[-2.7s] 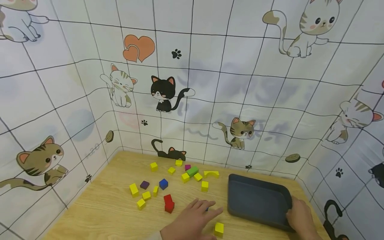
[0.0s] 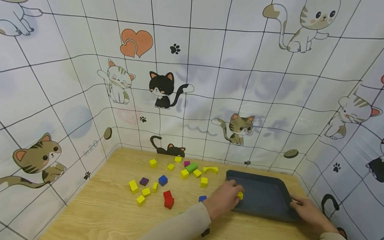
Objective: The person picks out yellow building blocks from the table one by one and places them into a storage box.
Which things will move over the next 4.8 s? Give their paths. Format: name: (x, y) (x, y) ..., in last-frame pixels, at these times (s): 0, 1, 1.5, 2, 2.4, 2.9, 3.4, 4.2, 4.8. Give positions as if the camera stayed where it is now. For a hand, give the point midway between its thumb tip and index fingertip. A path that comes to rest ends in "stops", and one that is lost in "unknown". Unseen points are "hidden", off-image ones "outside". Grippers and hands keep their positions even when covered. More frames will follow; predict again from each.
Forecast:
yellow cube block: (204, 181) (204, 181) (204, 181) (204, 181) (205, 182) (205, 182) (205, 182) (216, 180) (238, 187)
left hand: (244, 196) (233, 191) (218, 183) (210, 183) (208, 183) (208, 183) (208, 184) (220, 183) (242, 188)

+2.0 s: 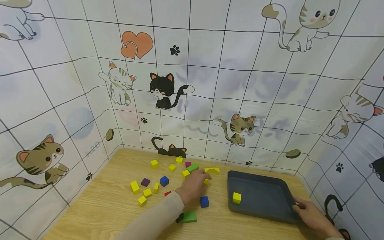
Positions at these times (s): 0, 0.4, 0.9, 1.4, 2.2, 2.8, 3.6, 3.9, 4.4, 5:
yellow cube block: (206, 181) (206, 182) (206, 182) (206, 183) (217, 181) (239, 188) (266, 204) (268, 206) stops
left hand: (211, 183) (209, 184) (209, 184) (209, 185) (221, 184) (243, 189) (270, 204) (274, 205) (266, 194) (239, 177)

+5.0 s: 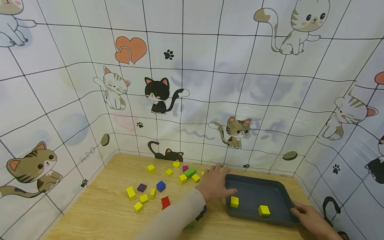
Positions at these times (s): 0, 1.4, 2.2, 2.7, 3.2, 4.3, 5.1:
yellow arch block: hidden (213, 175) (213, 179) (214, 178) (221, 177) (249, 190) (256, 200)
left hand: (236, 180) (212, 177) (211, 180) (213, 180) (220, 180) (249, 193) (256, 207)

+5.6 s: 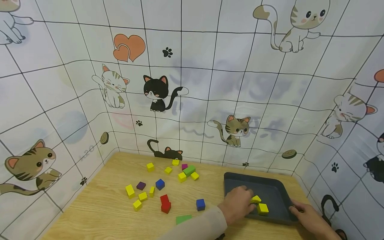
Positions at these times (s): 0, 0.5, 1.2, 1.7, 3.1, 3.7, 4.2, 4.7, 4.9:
yellow cube block: (195, 176) (195, 176) (195, 176) hidden (197, 177) (198, 178) (199, 179) (202, 178) (204, 178)
left hand: (257, 204) (247, 197) (223, 183) (210, 178) (200, 178) (199, 179) (201, 182) (206, 180) (209, 179)

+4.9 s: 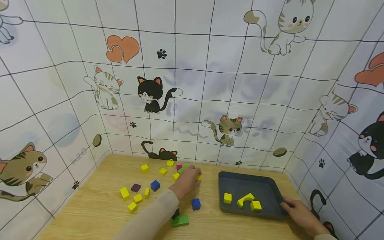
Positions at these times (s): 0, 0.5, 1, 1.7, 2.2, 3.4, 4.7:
yellow cube block: (199, 177) (206, 177) (216, 178) (226, 183) (229, 185) (227, 188) (227, 188)
left hand: (203, 178) (210, 178) (220, 179) (230, 185) (232, 186) (212, 180) (181, 173)

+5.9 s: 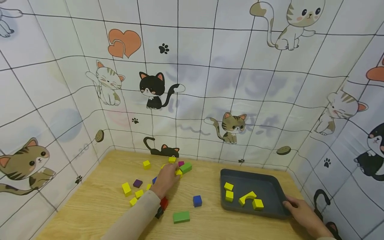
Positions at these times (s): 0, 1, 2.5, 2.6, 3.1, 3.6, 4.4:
yellow cube block: (179, 173) (184, 169) (233, 183) (235, 184) (240, 188) (239, 190) (238, 190)
left hand: (182, 173) (188, 169) (236, 183) (238, 183) (242, 186) (243, 187) (224, 176)

